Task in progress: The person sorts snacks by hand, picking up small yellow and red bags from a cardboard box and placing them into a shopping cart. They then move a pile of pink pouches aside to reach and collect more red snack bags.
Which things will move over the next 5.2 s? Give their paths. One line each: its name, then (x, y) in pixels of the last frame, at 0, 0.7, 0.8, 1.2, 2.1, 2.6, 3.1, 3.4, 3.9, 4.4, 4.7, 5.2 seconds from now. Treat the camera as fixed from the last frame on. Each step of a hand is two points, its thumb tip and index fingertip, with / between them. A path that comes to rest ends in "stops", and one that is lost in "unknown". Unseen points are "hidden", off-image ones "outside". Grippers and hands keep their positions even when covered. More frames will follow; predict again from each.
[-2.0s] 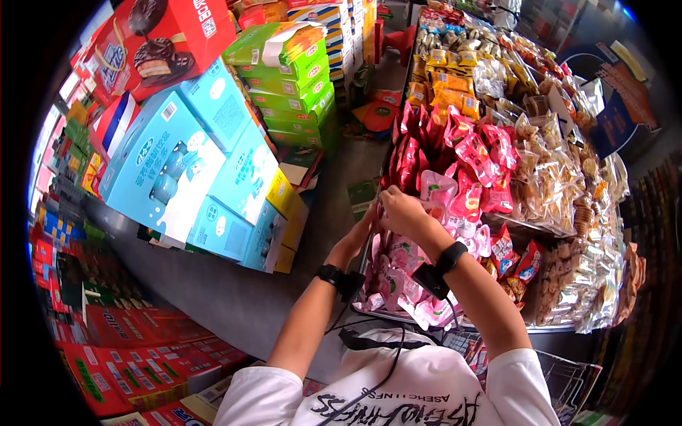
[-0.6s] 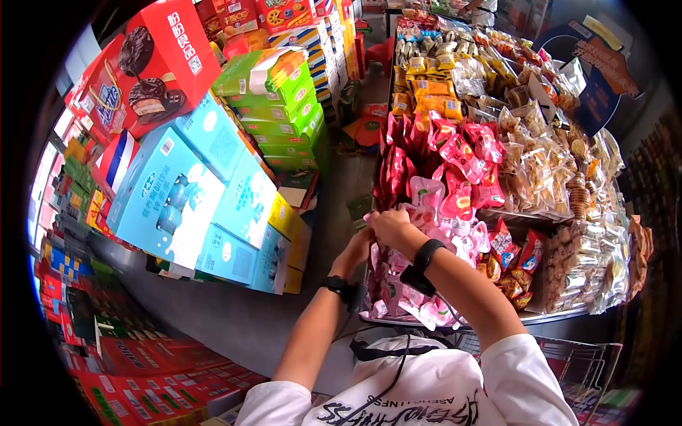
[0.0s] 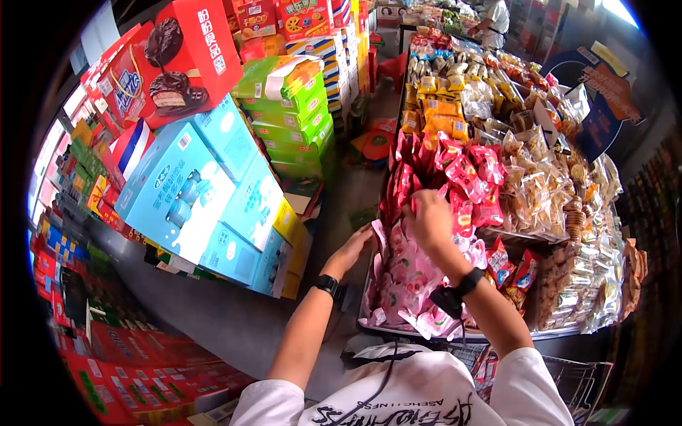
pale pink pouch with green label: (424, 202) (461, 217) (471, 222) (444, 246) (458, 225) (435, 238) (431, 242) stops
left hand: (374, 230)/(381, 226) (376, 229)/(374, 227) (374, 228)/(372, 227) (390, 231)/(383, 223) (405, 243)/(372, 214) (416, 235)/(379, 214) (410, 238)/(375, 213) (412, 240)/(378, 215) (411, 238)/(380, 215) (413, 240)/(386, 215) (413, 238)/(388, 216) (429, 240)/(420, 222)
right hand: (409, 209)/(417, 201) (478, 225)/(482, 227) (489, 232)/(490, 233) (460, 243)/(460, 250) (471, 229)/(474, 230) (446, 244)/(450, 242) (484, 246)/(489, 247) (476, 248)/(479, 248) (482, 250)/(484, 250) (474, 263)/(471, 264) (473, 266)/(470, 266) (533, 354)/(529, 355)

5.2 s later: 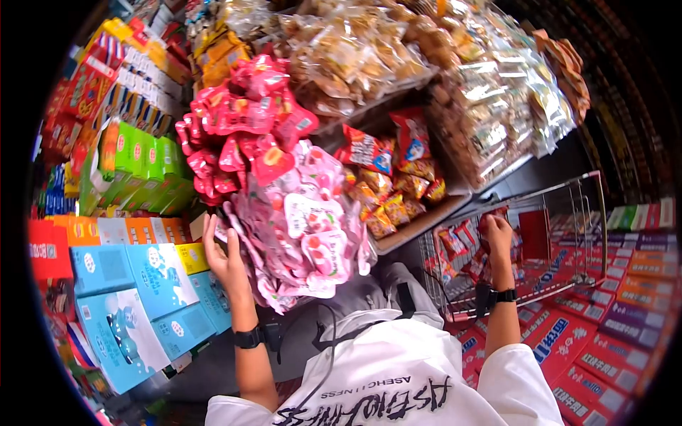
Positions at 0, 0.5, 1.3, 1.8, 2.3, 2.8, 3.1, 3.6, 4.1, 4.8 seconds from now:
red snack bag with blue cartoon: (365, 151) (365, 151) (361, 145) (376, 142) (385, 144) stops
red snack bag with blue cartoon: (459, 241) (459, 241) (463, 240) (497, 232) (430, 162) (349, 149) stops
red snack bag with blue cartoon: (442, 266) (442, 266) (442, 266) (442, 266) (442, 266) (442, 266) (442, 266) (437, 264) (457, 252) (364, 167)
left hand: (231, 229)/(216, 216) (443, 209)/(440, 201) (374, 153)/(355, 155) (378, 158)/(363, 147) (369, 153)/(358, 155) (374, 183)/(355, 158) (374, 180)/(366, 158) (378, 175)/(368, 146) (386, 184)/(368, 159) (380, 220)/(357, 190)
right hand: (488, 217)/(486, 219) (464, 251)/(471, 249) (456, 242)/(452, 246) (503, 235)/(507, 228) (446, 144)/(435, 144) (354, 149)/(357, 143) (443, 167)/(442, 159) (439, 270)/(447, 263) (451, 259)/(456, 256) (357, 179)/(370, 165)

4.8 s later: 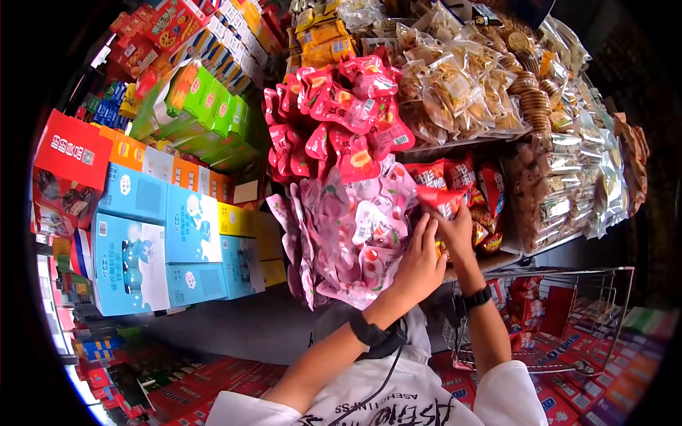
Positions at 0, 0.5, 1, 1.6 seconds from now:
red snack bag with blue cartoon: (441, 200) (429, 164) (445, 172) (456, 175)
left hand: (443, 256)/(433, 221) (433, 229)/(430, 200) (447, 212)/(447, 182) (466, 207)/(455, 176)
right hand: (431, 209)/(446, 199) (416, 172)/(453, 159) (535, 304)/(542, 306) (488, 297)/(503, 288)

